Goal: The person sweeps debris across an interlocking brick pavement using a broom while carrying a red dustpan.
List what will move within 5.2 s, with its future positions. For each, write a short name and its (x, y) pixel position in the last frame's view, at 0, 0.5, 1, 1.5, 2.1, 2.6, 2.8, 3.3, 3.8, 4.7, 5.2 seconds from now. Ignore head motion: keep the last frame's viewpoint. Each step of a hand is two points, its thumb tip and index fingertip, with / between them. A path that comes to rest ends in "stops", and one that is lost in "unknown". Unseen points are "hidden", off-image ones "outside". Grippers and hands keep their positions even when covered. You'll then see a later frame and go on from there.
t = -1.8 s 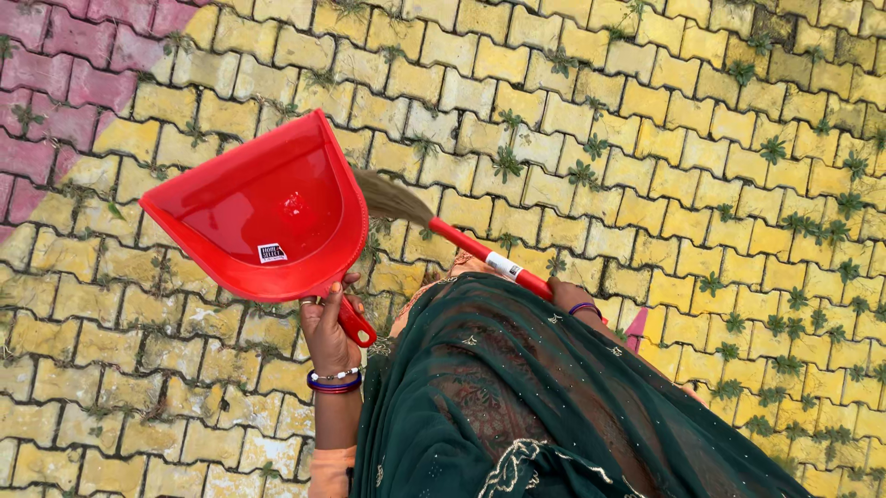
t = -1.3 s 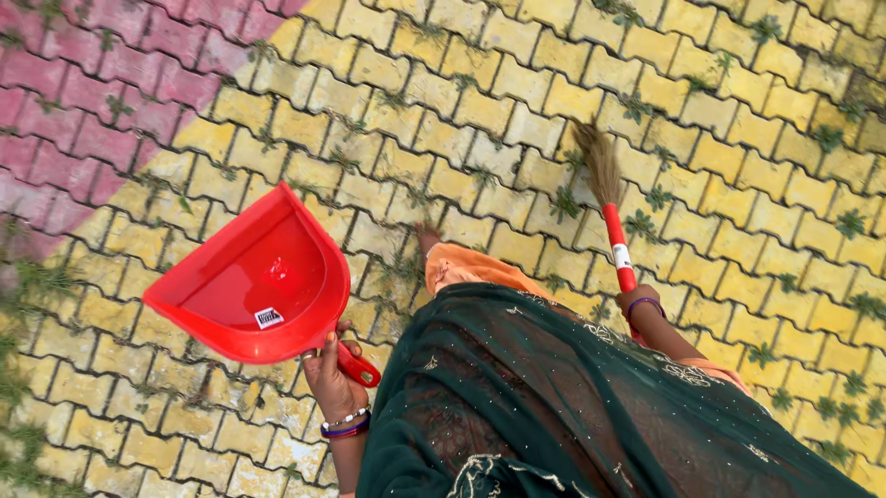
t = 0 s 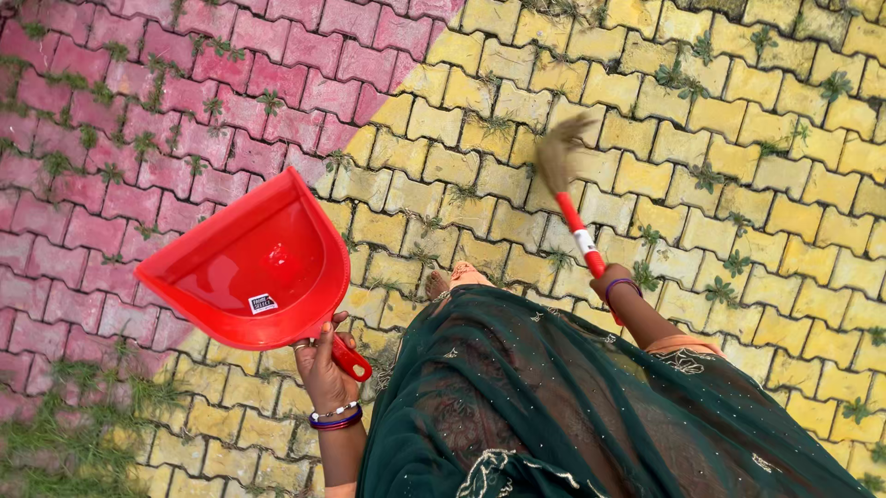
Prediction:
red plastic dustpan: (252, 268) (263, 158) (194, 30) outside outside outside outside outside outside outside outside
straw broom with red handle: (566, 203) (461, 161) (539, 88) (427, 43) (576, 6) outside outside outside outside outside outside
left hand: (325, 324)/(316, 311) (322, 231)/(316, 219) (266, 113)/(257, 105) (298, 3)/outside outside outside outside outside outside outside outside
right hand: (586, 281)/(599, 275) (534, 259)/(540, 242) (535, 162)/(548, 162) (517, 122)/(525, 118) (549, 80)/(563, 85) outside outside outside outside outside outside

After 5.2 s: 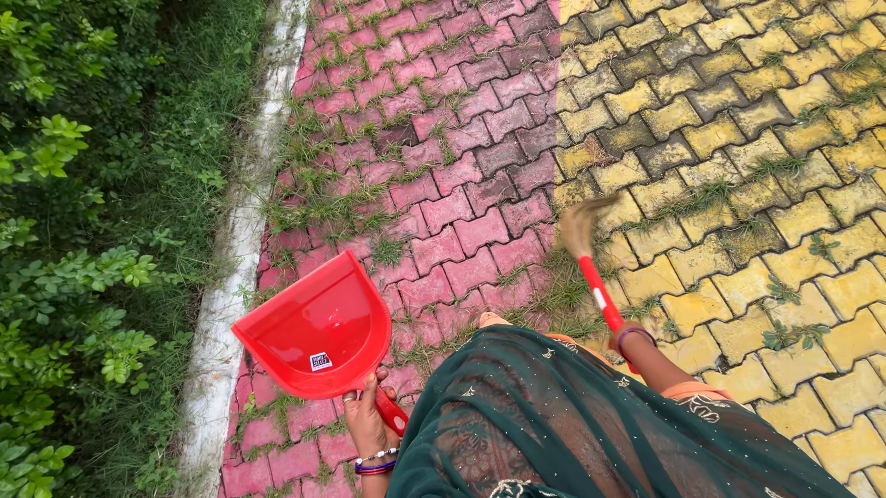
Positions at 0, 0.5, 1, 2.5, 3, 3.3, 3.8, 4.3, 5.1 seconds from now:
red plastic dustpan: (318, 329) (336, 301) (318, 248) (235, 97) (280, 68) (246, 66) outside outside outside
straw broom with red handle: (587, 266) (456, 295) (603, 218) (449, 127) (393, 106) (509, 63) (478, 23) outside outside
left hand: (371, 372)/(365, 365) (377, 353)/(373, 346) (358, 296)/(356, 294) (263, 139)/(263, 139) (297, 110)/(299, 113) (275, 97)/(276, 101) (341, 4)/(345, 8) outside outside
right hand: (604, 352)/(613, 337) (567, 346)/(564, 331) (575, 289)/(588, 300) (463, 183)/(483, 177) (453, 158)/(469, 150) (476, 114)/(496, 122) (495, 66)/(507, 69) (495, 44)/(509, 42) outside

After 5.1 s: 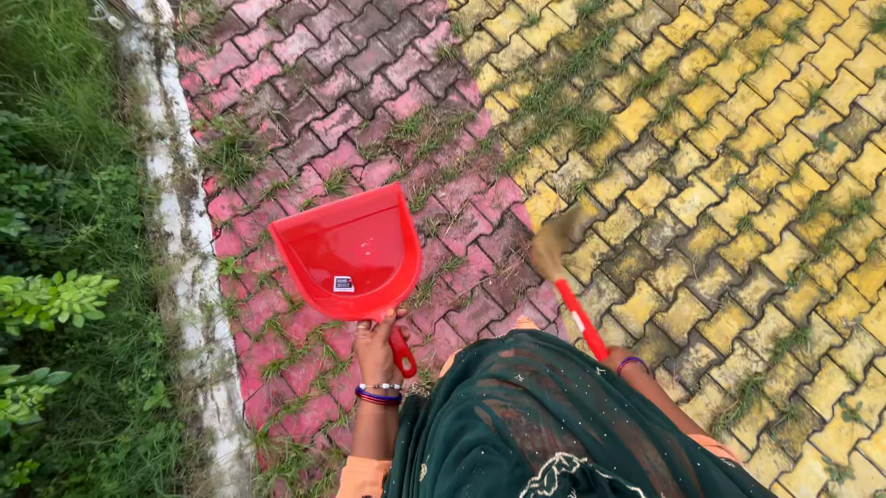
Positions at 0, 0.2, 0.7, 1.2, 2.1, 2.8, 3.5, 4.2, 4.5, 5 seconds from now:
red plastic dustpan: (350, 255) (394, 248) (312, 270) (427, 95) (515, 20) outside outside outside outside outside
straw broom with red handle: (562, 288) (486, 269) (490, 205) (685, 135) (616, 94) (680, 6) outside outside outside outside
left hand: (388, 316)/(383, 312) (420, 310)/(417, 305) (375, 308)/(369, 307) (457, 151)/(453, 148) (523, 65)/(520, 66) outside outside outside outside outside
right hand: (586, 373)/(594, 365) (551, 336)/(551, 319) (539, 267)/(541, 251) (649, 157)/(653, 164) (598, 137)/(609, 149) (671, 32)/(664, 46) outside outside outside outside

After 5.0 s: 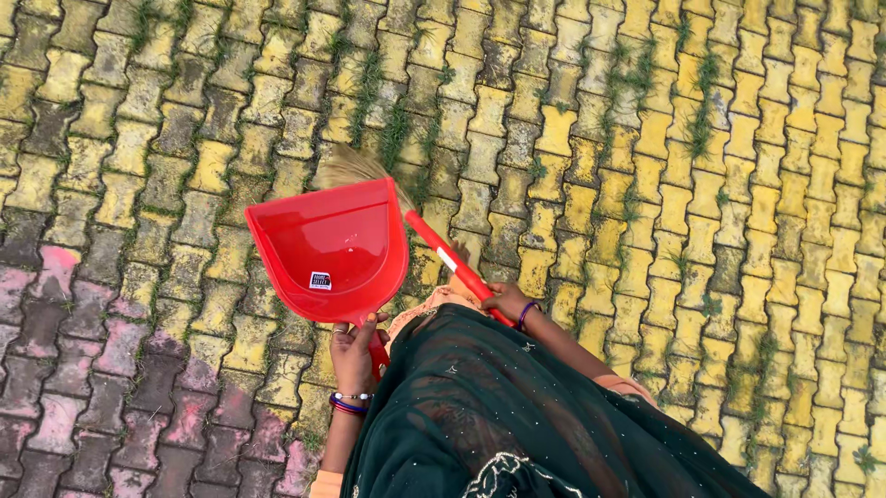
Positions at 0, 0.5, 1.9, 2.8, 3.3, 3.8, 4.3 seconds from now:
red plastic dustpan: (331, 252) (280, 169) outside outside outside outside outside
straw broom with red handle: (415, 220) (606, 148) outside outside outside outside outside
left hand: (372, 313)/(365, 304) (336, 216)/(326, 210) outside outside outside outside outside
right hand: (472, 303)/(467, 285) (571, 155)/(571, 162) (536, 3)/(542, 20) outside outside outside outside

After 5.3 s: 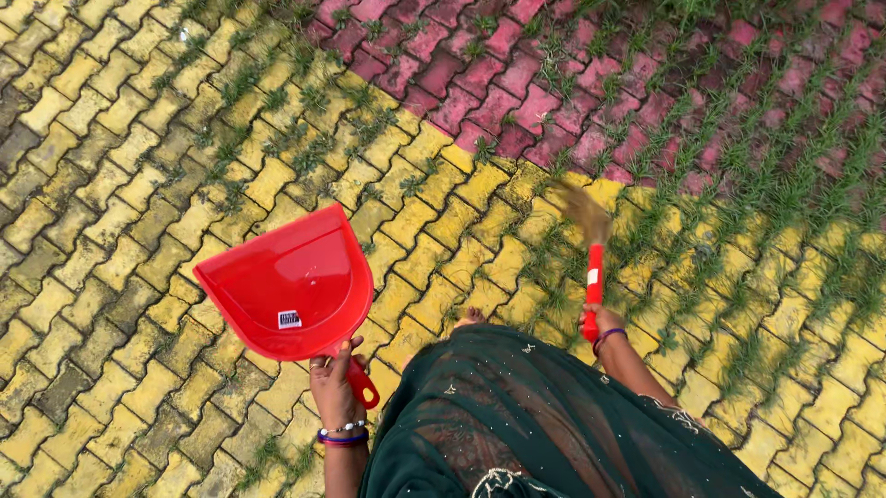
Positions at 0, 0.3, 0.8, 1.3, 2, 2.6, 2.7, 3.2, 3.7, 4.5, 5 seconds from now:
red plastic dustpan: (289, 286) (324, 259) (282, 131) (240, 92) outside outside outside outside outside outside outside
straw broom with red handle: (597, 250) (606, 228) (425, 163) (476, 72) outside outside outside outside outside outside outside
left hand: (344, 342)/(335, 335) (367, 309)/(361, 304) (324, 188)/(319, 185) (277, 138)/(272, 135) outside outside outside outside outside outside outside
right hand: (572, 293)/(572, 294) (581, 251)/(587, 254) (468, 206)/(464, 202) (472, 128)/(477, 132) (392, 21)/(398, 34) outside outside outside outside outside outside

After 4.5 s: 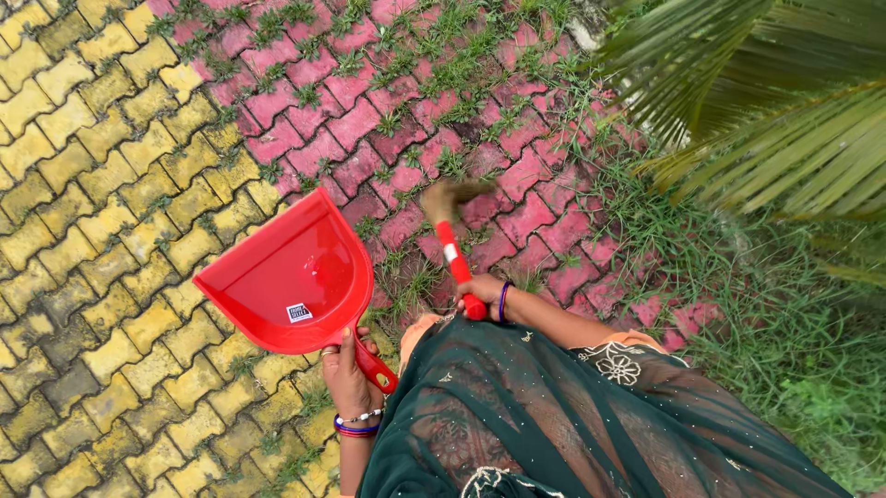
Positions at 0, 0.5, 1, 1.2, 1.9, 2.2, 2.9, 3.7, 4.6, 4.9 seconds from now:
red plastic dustpan: (292, 277) (271, 210) (193, 74) (195, 44) outside outside outside outside outside outside
straw broom with red handle: (444, 231) (471, 138) (484, 42) (376, 57) outside outside outside outside outside outside
left hand: (346, 331)/(346, 325) (326, 256)/(325, 253) (253, 125)/(255, 127) (248, 98)/(249, 100) (211, 3)/(212, 5) outside outside outside outside outside
right hand: (452, 293)/(456, 289) (501, 195)/(498, 198) (456, 100)/(464, 101) (417, 123)/(418, 115) outside outside outside outside outside outside

